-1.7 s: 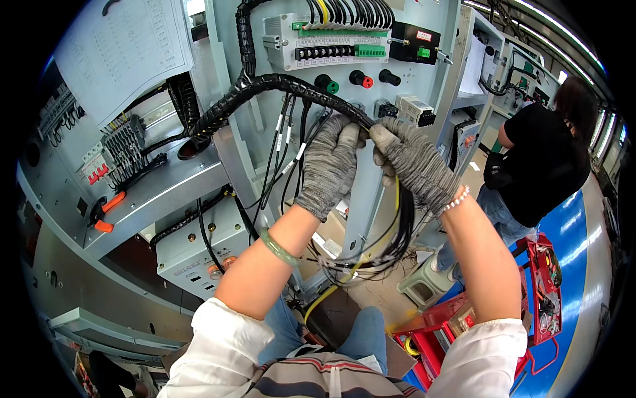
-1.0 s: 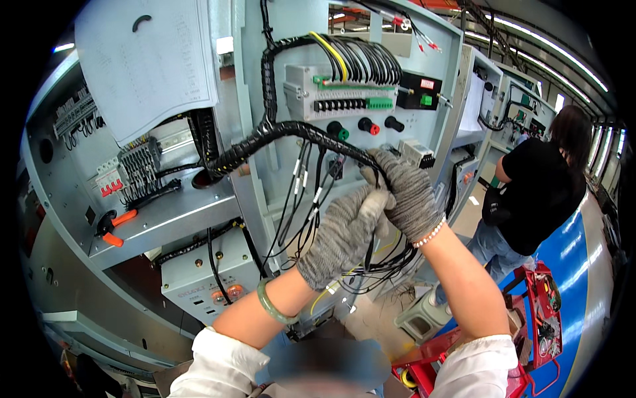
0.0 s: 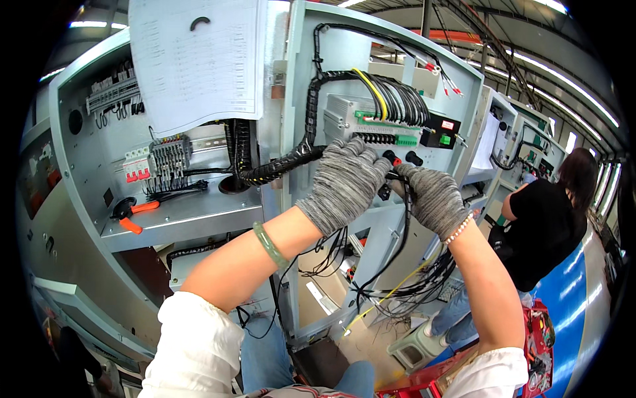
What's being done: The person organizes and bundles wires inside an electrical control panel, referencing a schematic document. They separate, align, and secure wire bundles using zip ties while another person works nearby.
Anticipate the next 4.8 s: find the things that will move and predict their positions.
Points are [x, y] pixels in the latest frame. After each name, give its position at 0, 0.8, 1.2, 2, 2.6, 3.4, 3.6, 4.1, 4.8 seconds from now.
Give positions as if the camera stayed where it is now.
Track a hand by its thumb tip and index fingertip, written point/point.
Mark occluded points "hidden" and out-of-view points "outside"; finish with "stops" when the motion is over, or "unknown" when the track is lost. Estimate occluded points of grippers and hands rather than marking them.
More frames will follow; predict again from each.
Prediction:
black wire bundle: [395, 176] [391, 185] [383, 191] [383, 200] stops
white schematic sheet: [197, 60] [197, 60] [197, 60] [197, 60] [197, 66] [242, 262] [263, 294] [268, 306] [268, 330]
left hand: [377, 181]/[382, 163] [362, 312]/[376, 290] [307, 375]/[309, 371] [149, 126]/[134, 115] [166, 103]/[168, 96] [191, 303]/[194, 291] [213, 327]/[216, 316] [222, 331]/[225, 319] [234, 335]/[237, 330]
right hand: [395, 184]/[402, 175] [398, 193]/[398, 180] [386, 202]/[391, 185] [298, 144]/[280, 117] [210, 18]/[217, 9] [334, 318]/[327, 317] [337, 281]/[338, 279] [328, 278]/[349, 261] [282, 319]/[310, 307]

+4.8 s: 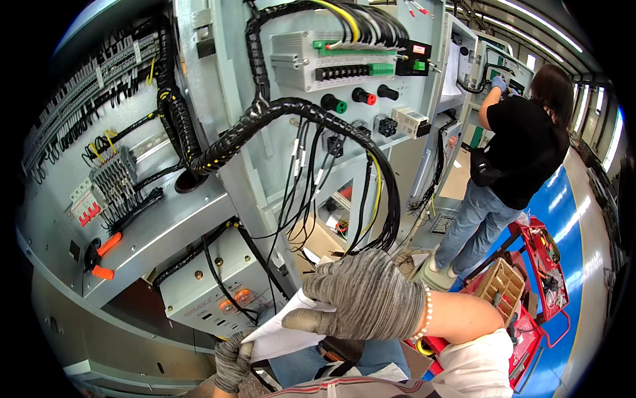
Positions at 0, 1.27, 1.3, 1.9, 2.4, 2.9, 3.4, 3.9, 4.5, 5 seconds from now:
white schematic sheet: [283, 330] [364, 340] [364, 340] [363, 343] [362, 338] [351, 342] [351, 344] stops
left hand: [251, 342]/[251, 335] [301, 337]/[303, 334] [302, 337]/[304, 334] [309, 336]/[319, 339] [312, 334]/[315, 334] [298, 335]/[299, 333] [300, 336]/[301, 334] [299, 336]/[301, 335] [304, 334]/[306, 334] [306, 336]/[307, 337]
right hand: [296, 323]/[322, 296] [409, 337]/[411, 330] [410, 338]/[412, 330] [384, 325]/[390, 323] [398, 320]/[406, 318] [399, 344]/[399, 345] [398, 340]/[398, 340] stops

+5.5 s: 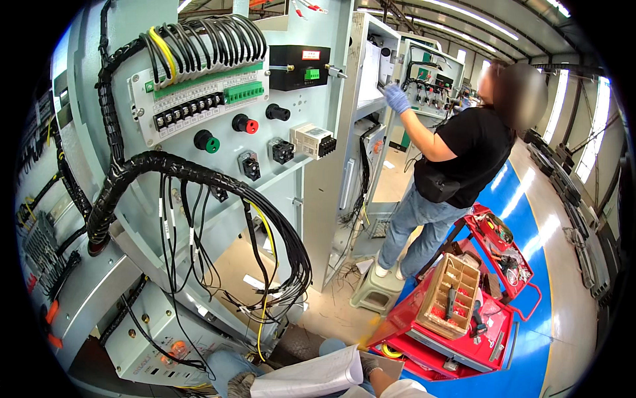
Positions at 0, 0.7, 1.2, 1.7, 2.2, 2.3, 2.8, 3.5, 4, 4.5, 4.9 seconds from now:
white schematic sheet: [308, 376] [308, 379] [308, 380] [308, 380] [321, 348] [318, 346] [302, 345] [317, 361] [303, 359] [314, 359] [312, 357]
left hand: [256, 373]/[257, 369] [257, 376]/[255, 366] [253, 377]/[255, 376] [253, 377]/[255, 375] [286, 376]/[285, 368] [282, 372]/[283, 366] [285, 376]/[286, 368] [277, 378]/[279, 377] stops
right hand: [354, 358]/[354, 353] [351, 358]/[351, 358] [350, 358]/[352, 358] [355, 358]/[356, 357] [360, 351]/[362, 350] [365, 338]/[363, 343] [364, 319]/[358, 329] [389, 282]/[376, 287] [376, 290]/[371, 293] [374, 287]/[365, 291] [379, 285]/[370, 289]

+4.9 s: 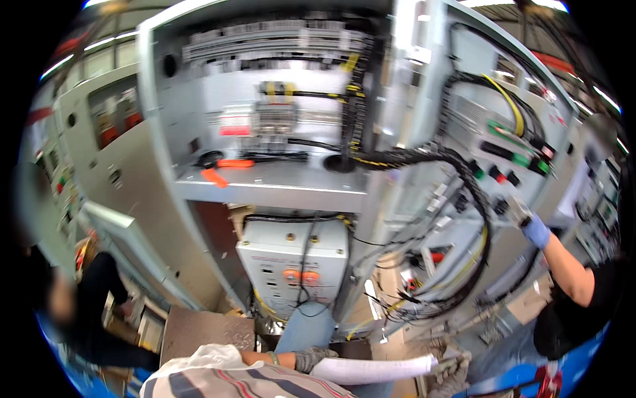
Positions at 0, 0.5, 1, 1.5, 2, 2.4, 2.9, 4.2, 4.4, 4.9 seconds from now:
white schematic sheet: [373, 370] [366, 369] [371, 367] [371, 366] [374, 363] [383, 367] [356, 352] [412, 345] [407, 362] [439, 347]
left hand: [335, 356]/[339, 361] [336, 354]/[342, 358] [404, 356]/[409, 357] [430, 354]/[435, 352] [432, 351]/[437, 348] [408, 357]/[412, 356] [371, 355]/[375, 357] [354, 348]/[365, 345] [351, 330]/[360, 335] [353, 320]/[359, 322]
right hand: [471, 363]/[462, 362] [457, 366]/[451, 366] [449, 365]/[442, 366] [451, 362]/[443, 362] [455, 365]/[445, 366] [475, 336]/[481, 329] [509, 198]/[520, 184] [420, 388]/[408, 373] [415, 395]/[410, 378] [439, 394]/[445, 382]

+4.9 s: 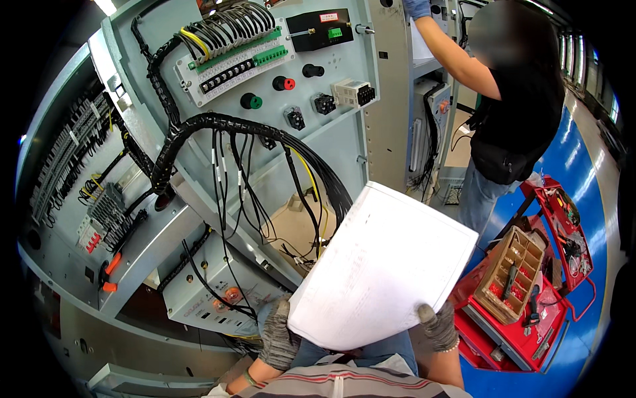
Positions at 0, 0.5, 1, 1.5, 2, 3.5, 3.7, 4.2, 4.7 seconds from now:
white schematic sheet: [380, 267] [372, 306] [207, 230] [250, 235] [243, 243] [211, 223] [199, 225] [180, 268] [114, 242]
left hand: [283, 303]/[293, 299] [272, 359]/[264, 332] [189, 354]/[173, 337] [209, 328]/[208, 319] [192, 334]/[200, 314] [172, 328]/[173, 313] [169, 327]/[169, 316] [164, 347]/[164, 338] [113, 325]/[112, 316]
right hand: [420, 307]/[420, 289] [481, 306]/[475, 269] [351, 275]/[352, 251] [336, 246]/[340, 237] [332, 256]/[335, 238] [294, 209]/[312, 200] [273, 216]/[295, 209] [241, 265]/[267, 263] [225, 278]/[221, 264]

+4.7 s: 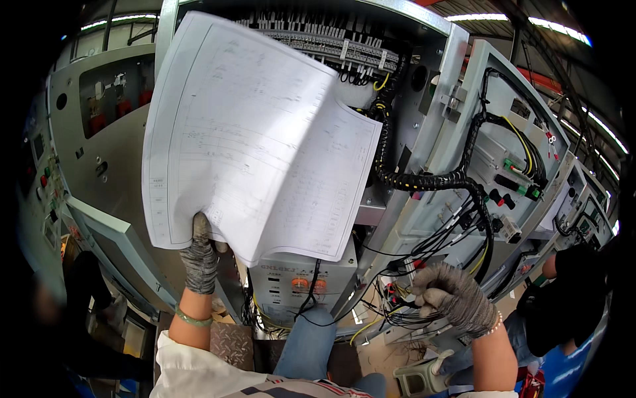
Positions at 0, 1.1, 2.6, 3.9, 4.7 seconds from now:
white schematic sheet: [260, 149] [331, 39] [332, 42] [328, 52] [328, 52]
left hand: [201, 214]/[200, 202] [255, 90]/[258, 90] [252, 100]/[257, 101] [356, 366]/[357, 366] [349, 368]/[348, 366]
right hand: [428, 294]/[419, 280] outside [383, 8]/outside [376, 386]/[364, 383] [343, 382]/[345, 380]

